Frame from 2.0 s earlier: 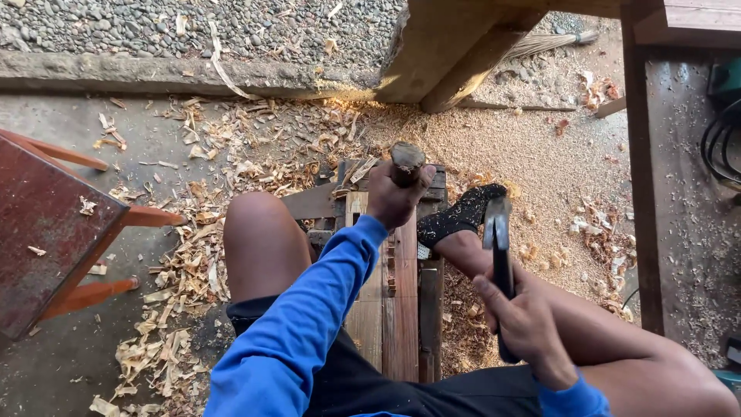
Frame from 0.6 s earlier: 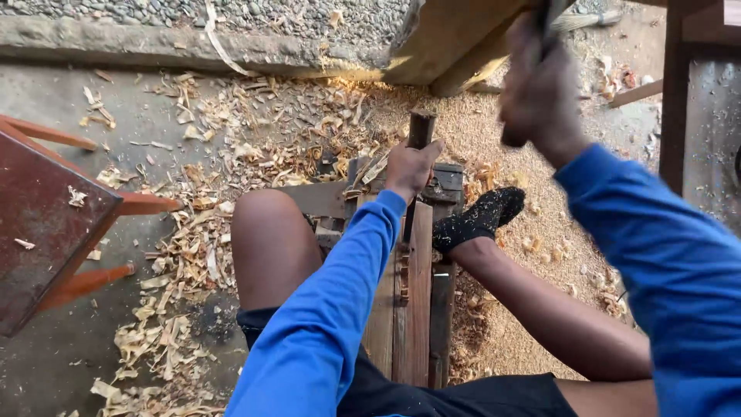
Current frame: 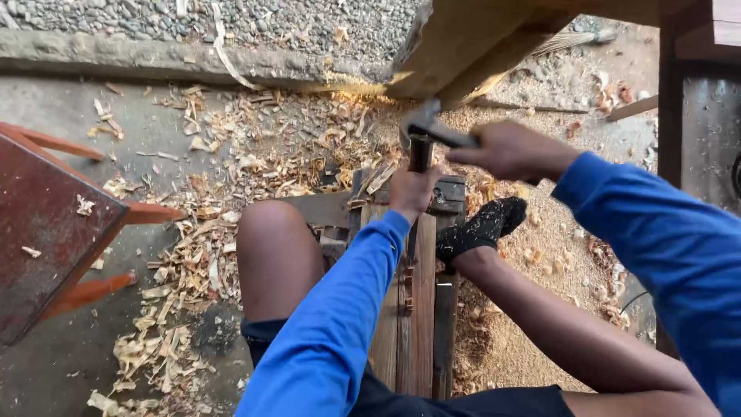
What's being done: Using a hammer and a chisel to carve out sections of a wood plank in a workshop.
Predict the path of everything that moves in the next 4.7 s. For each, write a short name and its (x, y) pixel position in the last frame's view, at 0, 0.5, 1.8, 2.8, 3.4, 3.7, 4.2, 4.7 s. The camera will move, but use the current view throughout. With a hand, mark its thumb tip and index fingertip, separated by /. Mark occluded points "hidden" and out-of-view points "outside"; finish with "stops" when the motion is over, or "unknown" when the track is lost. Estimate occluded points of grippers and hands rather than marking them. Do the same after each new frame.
claw hammer with black handle: (461, 140) (493, 124) (539, 318) (544, 323) (547, 322) stops
wooden-handled chisel: (417, 180) (430, 210) (423, 272) (413, 293) (415, 256) (418, 284) (460, 192) (457, 262)
left hand: (443, 162)/(435, 173) (459, 192)/(449, 198) (432, 293)/(438, 283) (415, 300)/(424, 296) (420, 280)/(428, 281) (433, 305)/(441, 291) (478, 225)/(486, 222) (491, 268)/(472, 261)
right hand: (453, 135)/(472, 142) (478, 152)/(501, 166) (530, 325)/(516, 327) (538, 325)/(522, 333) stops

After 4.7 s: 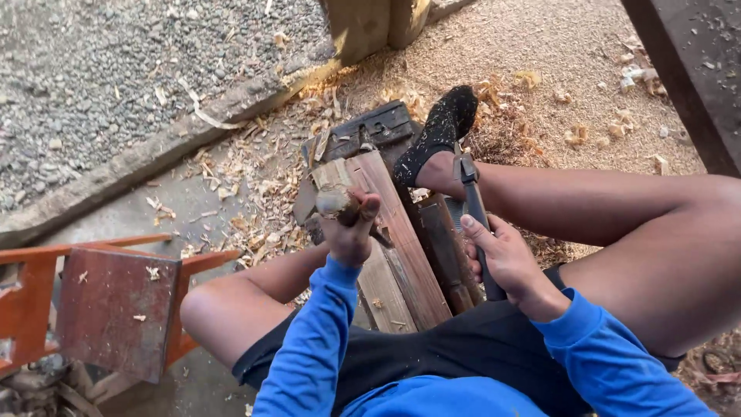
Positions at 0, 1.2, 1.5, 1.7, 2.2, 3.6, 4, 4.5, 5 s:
claw hammer with black handle: (475, 211) (459, 217) (459, 218) (473, 191) (424, 227) (430, 170) (298, 35) (328, 42) (315, 96)
wooden-handled chisel: (347, 215) (366, 226) (366, 226) (369, 235) (374, 235) (328, 157) (327, 158) (332, 158) (339, 159)
left hand: (377, 202)/(367, 205) (400, 209)/(390, 215) (399, 210)/(390, 218) (399, 216)/(389, 222) (397, 229)/(382, 223) (338, 128)/(335, 129) (334, 124)/(337, 135) (340, 127)/(341, 134) (352, 134)/(352, 137)
right hand: (465, 219)/(465, 234) (450, 228)/(452, 239) (450, 229)/(452, 238) (467, 223)/(463, 222) (420, 281)/(439, 256) (431, 198)/(433, 195) (298, 94)/(323, 75) (311, 73)/(327, 84) (317, 99)/(337, 92)

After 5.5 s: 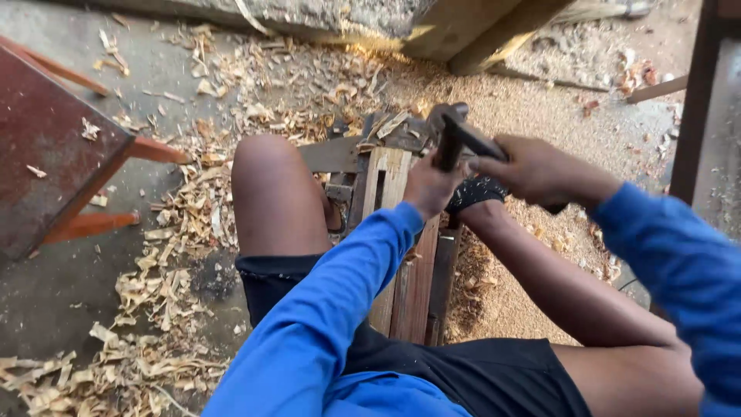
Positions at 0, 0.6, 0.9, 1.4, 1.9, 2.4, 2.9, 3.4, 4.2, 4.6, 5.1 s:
claw hammer with black handle: (486, 148) (549, 283) (528, 272) (514, 265) (503, 262) (505, 262) (506, 263) (529, 294) (454, 312) hidden hidden
wooden-handled chisel: (439, 176) (390, 254) (400, 134) (448, 270) (448, 257) (434, 257) (437, 245) (433, 247) (431, 243) (444, 245) (439, 257)
left hand: (474, 172)/(463, 166) (407, 267)/(418, 257) (436, 150)/(439, 135) (470, 308)/(473, 296) (452, 287)/(479, 278) (458, 296)/(456, 275) (461, 285)/(456, 262) (461, 283)/(451, 263) (458, 284)/(450, 265) (460, 280)/(454, 270) unknown
right hand: (482, 144)/(502, 159) (534, 281)/(528, 289) (516, 277)/(512, 285) (500, 274)/(497, 282) (489, 273)/(487, 280) (491, 272)/(487, 279) (493, 272)/(488, 281) (512, 302)/(525, 281) (457, 339)/(472, 325) unknown

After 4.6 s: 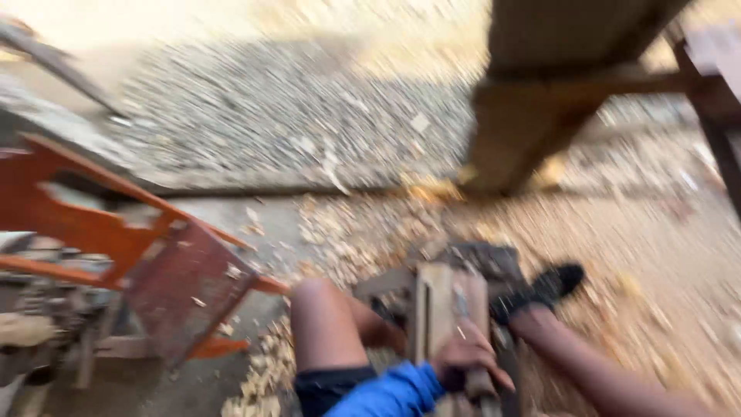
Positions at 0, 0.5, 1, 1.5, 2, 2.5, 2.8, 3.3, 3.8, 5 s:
claw hammer with black handle: hidden hidden hidden hidden hidden outside outside (562, 401) (562, 389) (550, 398)
wooden-handled chisel: (472, 353) (470, 367) (468, 381) (451, 367) (451, 364) (422, 255) (448, 294) (454, 310) (460, 391) (458, 386)

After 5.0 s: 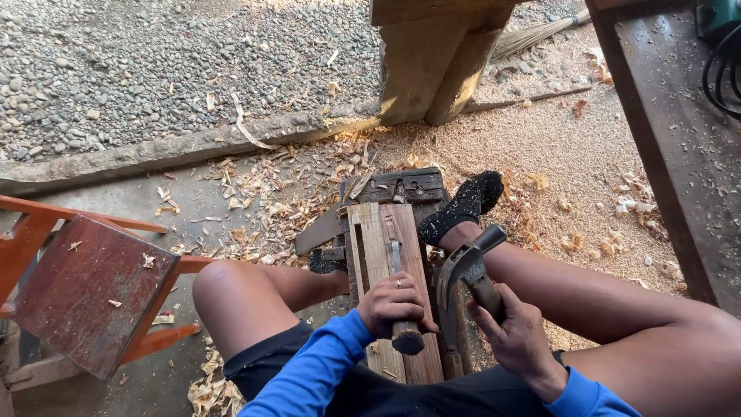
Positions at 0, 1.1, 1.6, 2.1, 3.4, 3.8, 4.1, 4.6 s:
claw hammer with black handle: (484, 292) (449, 345) (437, 357) (418, 399) (402, 398) (426, 395) (424, 346) outside
wooden-handled chisel: (402, 303) (402, 288) (400, 290) (398, 285) stops
left hand: (431, 332)/(420, 315) (436, 317)/(423, 307) (430, 321)/(417, 308) (427, 318)/(417, 304) (421, 299)/(407, 286) (427, 294)/(409, 282) stops
right hand: (472, 304)/(481, 300) (456, 369)/(465, 344) (460, 363)/(457, 347) (451, 377)/(452, 363) (429, 366)/(432, 352) (438, 370)/(446, 352) (445, 346)/(450, 333) (443, 372)/(451, 361)

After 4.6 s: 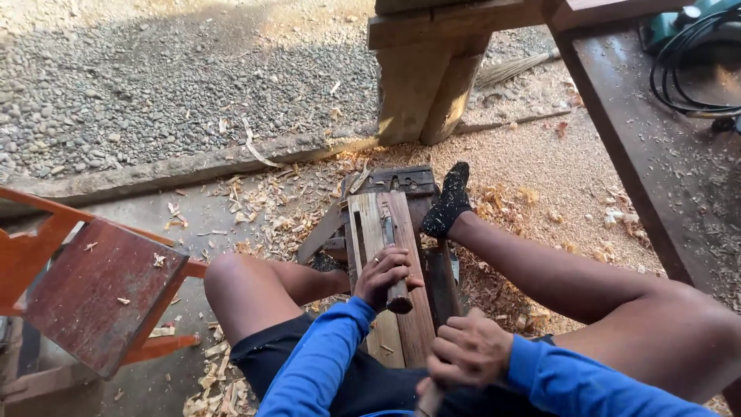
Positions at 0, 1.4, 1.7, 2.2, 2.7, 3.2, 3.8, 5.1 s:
claw hammer with black handle: (431, 396) (440, 273) (516, 267) (500, 255) (494, 250) (488, 252) (485, 253) (481, 253)
wooden-handled chisel: (394, 270) (362, 216) (379, 170) (380, 192) (369, 220) (379, 229) (390, 241) (395, 248)
left hand: (421, 283)/(407, 272) (392, 208)/(376, 195) (400, 175)/(385, 163) (402, 200)/(389, 175) (383, 214)/(376, 202) (405, 226)/(389, 215) (419, 239)/(409, 238) (424, 246)/(413, 244)
right hand: (436, 350)/(443, 337) (442, 293)/(454, 285) (487, 273)/(498, 274) (481, 262)/(484, 259) (474, 260)/(476, 256) (469, 260)/(474, 263) (466, 260)/(472, 263) (463, 263)/(469, 265)

